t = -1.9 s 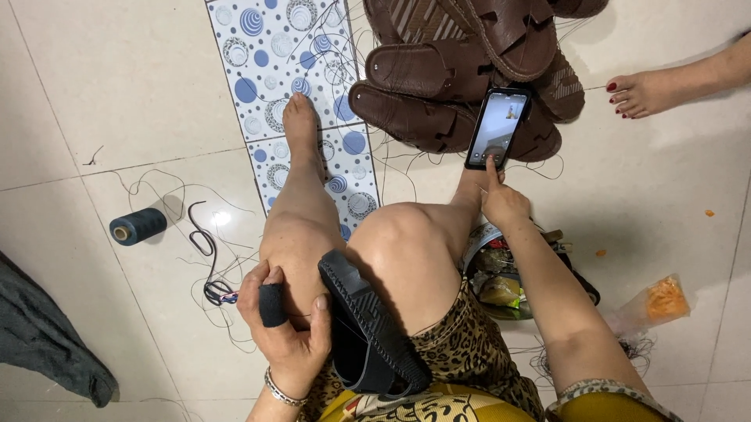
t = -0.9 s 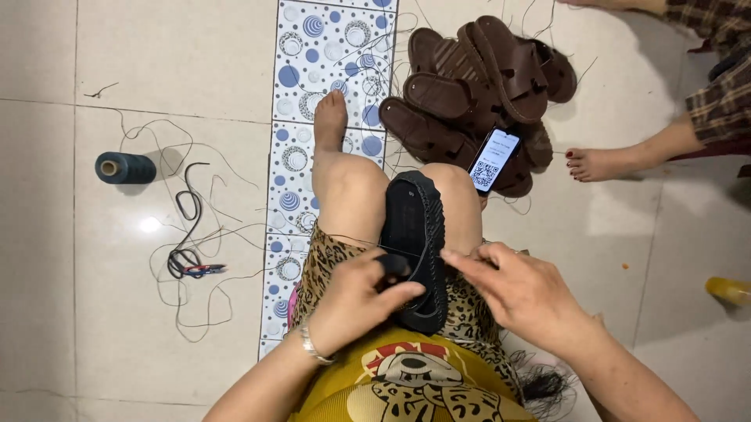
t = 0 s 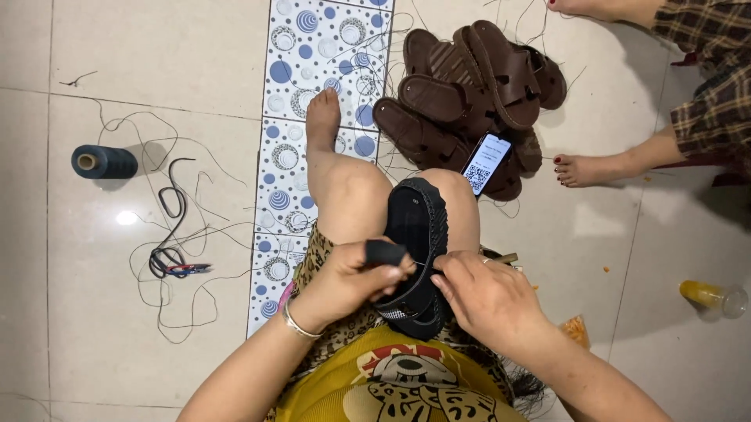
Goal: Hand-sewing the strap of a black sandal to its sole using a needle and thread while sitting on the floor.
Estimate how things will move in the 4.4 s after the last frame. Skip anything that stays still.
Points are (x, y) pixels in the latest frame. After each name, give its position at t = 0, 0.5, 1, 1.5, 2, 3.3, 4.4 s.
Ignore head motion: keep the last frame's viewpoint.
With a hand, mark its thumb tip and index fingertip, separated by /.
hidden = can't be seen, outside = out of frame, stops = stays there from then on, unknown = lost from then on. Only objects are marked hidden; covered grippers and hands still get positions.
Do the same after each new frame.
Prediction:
black sandal: (415, 256) (405, 256) (412, 260) (415, 258) (414, 259) (409, 260) (408, 242)
sewing awl needle: (432, 268) (503, 300) (483, 282) (482, 282) (483, 285) (496, 307) (478, 262)
black stitching thread: (413, 263) (351, 231) (450, 265) (451, 271) (446, 274) (356, 229) hidden
left hand: (395, 275)/(400, 265) (332, 209)/(328, 195) (395, 279)/(397, 270) (387, 267)/(389, 255) (391, 273)/(392, 264) (245, 141)/(278, 166) (424, 287)/(397, 295)
right hand: (441, 274)/(445, 264) (471, 306)/(482, 310) (458, 281)/(456, 257) (457, 284)/(456, 261) (455, 284)/(454, 290) (464, 306)/(457, 314) (488, 282)/(444, 253)

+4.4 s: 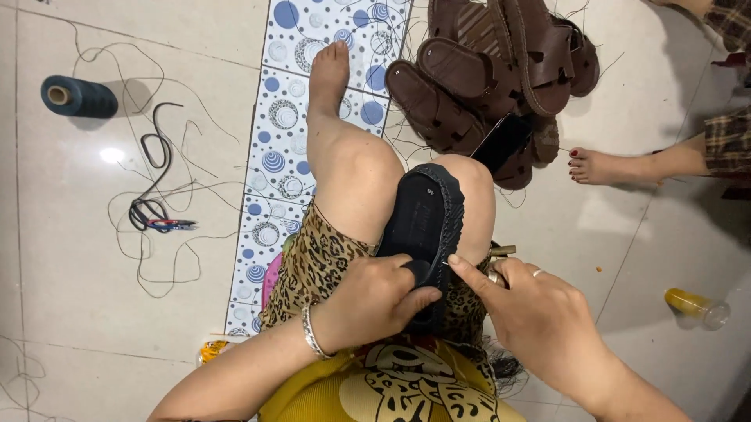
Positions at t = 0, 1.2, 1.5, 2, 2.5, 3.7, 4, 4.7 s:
black sandal: (422, 243) (422, 249) (422, 249) (432, 248) (432, 257) (426, 244) (426, 260) (420, 259)
sewing awl needle: (493, 274) (562, 299) (520, 298) (518, 269) (489, 311) (457, 265) (459, 271) (536, 318)
black stitching thread: hidden (384, 237) (370, 227) (480, 255) hidden (355, 207) (420, 262) (379, 217)
left hand: (432, 294)/(403, 298) (378, 233)/(378, 229) (340, 198)/(319, 164) (399, 274)/(380, 280) (425, 201)/(441, 193) (441, 293)/(413, 303) (413, 271)/(406, 268) (360, 209)/(363, 190)
right hand: (499, 297)/(459, 260) (558, 305)/(540, 267) (492, 301)/(489, 299) (529, 254)/(526, 252) (470, 295)/(468, 267) (484, 289)/(462, 260) (460, 284)/(469, 259) (516, 318)/(514, 318)

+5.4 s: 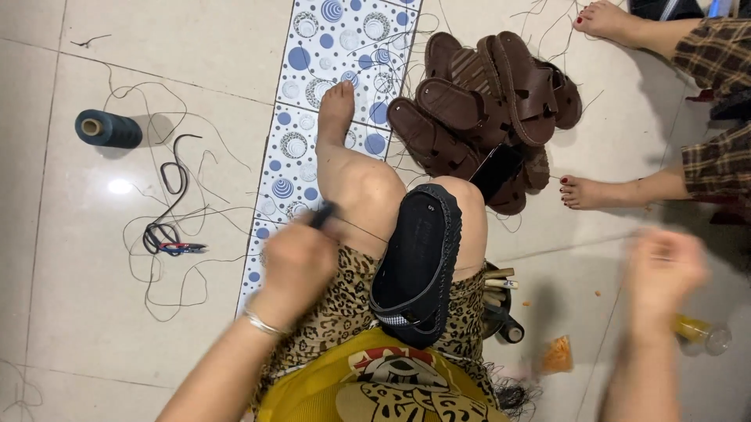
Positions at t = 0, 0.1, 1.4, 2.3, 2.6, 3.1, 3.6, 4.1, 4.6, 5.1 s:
black sandal: (417, 264) (417, 264) (426, 250) (420, 254) (420, 254) (420, 254) (423, 255) (419, 254) (419, 254) (427, 250)
sewing awl needle: hidden hidden (482, 268) (459, 270) (557, 276) (508, 292) (515, 272) (522, 251) (530, 229) (487, 274)
black stitching thread: (361, 230) (355, 232) (505, 246) (428, 260) (492, 255) (382, 238) (457, 261) (417, 236) (368, 207) (364, 220)
left hand: (330, 213)/(315, 228) (299, 200)/(296, 209) (432, 294)/(397, 293) (405, 262)/(415, 253) (401, 256)/(395, 262) (352, 209)/(334, 183) (402, 268)/(383, 281) (394, 224)/(413, 225) (311, 111)/(331, 119) (427, 280)/(394, 282)
right hand: (654, 235)/(654, 234) (645, 238)/(653, 231) (484, 293)/(457, 265) (464, 271)/(469, 242) (545, 295)/(522, 263) (484, 288)/(487, 275) (477, 258)/(477, 250) (548, 264)/(560, 229) (523, 236)/(517, 271) (491, 293)/(467, 261)

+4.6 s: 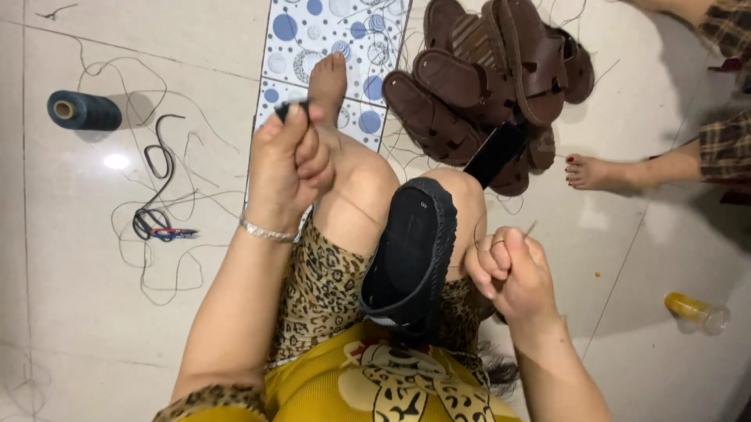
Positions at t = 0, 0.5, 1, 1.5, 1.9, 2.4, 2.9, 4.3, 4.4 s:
black sandal: (411, 258) (418, 255) (417, 255) (414, 261) (398, 265) (398, 265) (421, 248) (426, 247) (421, 252)
sewing awl needle: (526, 234) (480, 278) (455, 271) (472, 274) (476, 274) (541, 305) (524, 275) (528, 280) (513, 288)
black stitching thread: (357, 209) (354, 220) (354, 220) (430, 264) (433, 272) (485, 271) (376, 200) (362, 198) (356, 201)
left hand: (296, 106)/(318, 115) (417, 286)/(384, 286) (433, 301)/(414, 302) (424, 301)/(423, 288) (401, 284)/(416, 280) (375, 225)/(386, 216) (425, 318)/(402, 317) (426, 294)/(409, 300) (420, 298)/(401, 297)
right hand: (518, 242)/(510, 278) (483, 297)/(460, 265) (469, 282)/(465, 266) (476, 286)/(476, 256) (474, 284)/(475, 257) (548, 313)/(547, 302) (500, 259)/(508, 253) (516, 258)/(505, 260) (503, 266)/(490, 265)

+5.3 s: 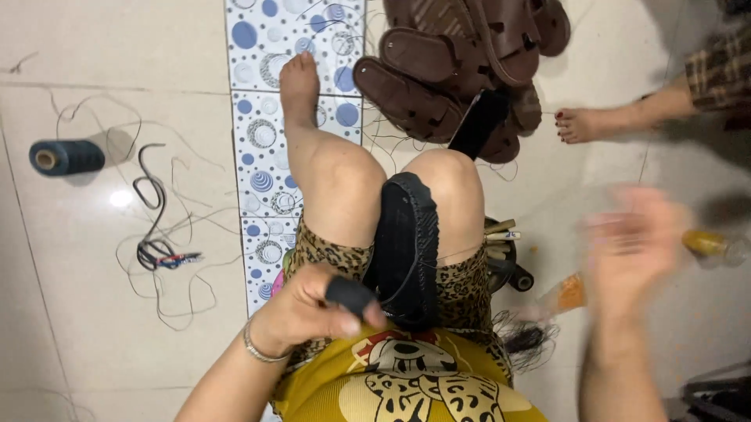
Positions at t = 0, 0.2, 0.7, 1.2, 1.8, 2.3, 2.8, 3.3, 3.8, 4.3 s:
black sandal: (405, 251) (405, 251) (405, 251) (396, 243) (396, 236) (398, 245) (400, 243) (397, 246) (398, 257) (404, 241)
sewing awl needle: hidden hidden hidden (449, 254) (412, 244) (427, 259) (488, 282) (474, 283) (461, 284) (515, 281)
black stitching thread: hidden hidden (342, 226) (452, 232) (425, 243) (402, 252) (353, 227) (462, 238) (439, 273) hidden
left hand: (352, 323)/(364, 315) (375, 219)/(382, 200) (245, 153)/(263, 168) (414, 287)/(371, 292) (413, 270)/(395, 285) (394, 267)/(397, 252) (324, 220)/(320, 197) (361, 277)/(335, 298) (354, 133)/(361, 112) (432, 282)/(411, 238)
right hand: (615, 221)/(635, 197) (455, 288)/(452, 258) (501, 224)/(491, 250) (454, 273)/(425, 250) (433, 248)/(430, 232) (441, 263)/(437, 231) (460, 298)/(467, 308) (661, 172)/(668, 169) (444, 292)/(443, 288) (510, 257)/(478, 281)

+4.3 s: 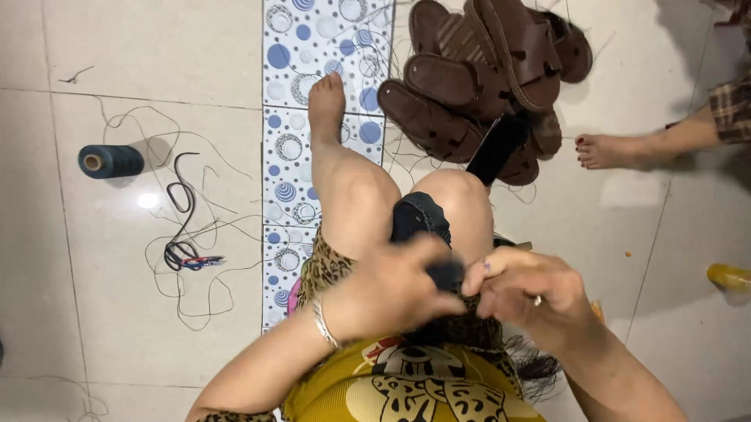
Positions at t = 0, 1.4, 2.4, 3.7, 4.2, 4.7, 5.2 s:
black sandal: (422, 252) (409, 249) (414, 258) (410, 269) stops
sewing awl needle: (534, 300) (445, 257) (567, 272) (493, 277) (429, 280) (523, 270) (603, 247)
black stitching thread: hidden (330, 222) (334, 224) (419, 262) (402, 271) (454, 260) (491, 244)
left hand: (449, 295)/(429, 250) (386, 289)/(403, 274) (406, 255)/(388, 271) (393, 237)/(381, 245) (397, 287)/(405, 277) (366, 311)/(389, 288) (284, 261)/(293, 259)
right hand: (529, 275)/(496, 297) (450, 261)/(456, 235) (538, 276)/(539, 298) (470, 270)/(464, 276) (433, 294)/(423, 275) (502, 254)/(508, 250) (581, 218)/(586, 206)

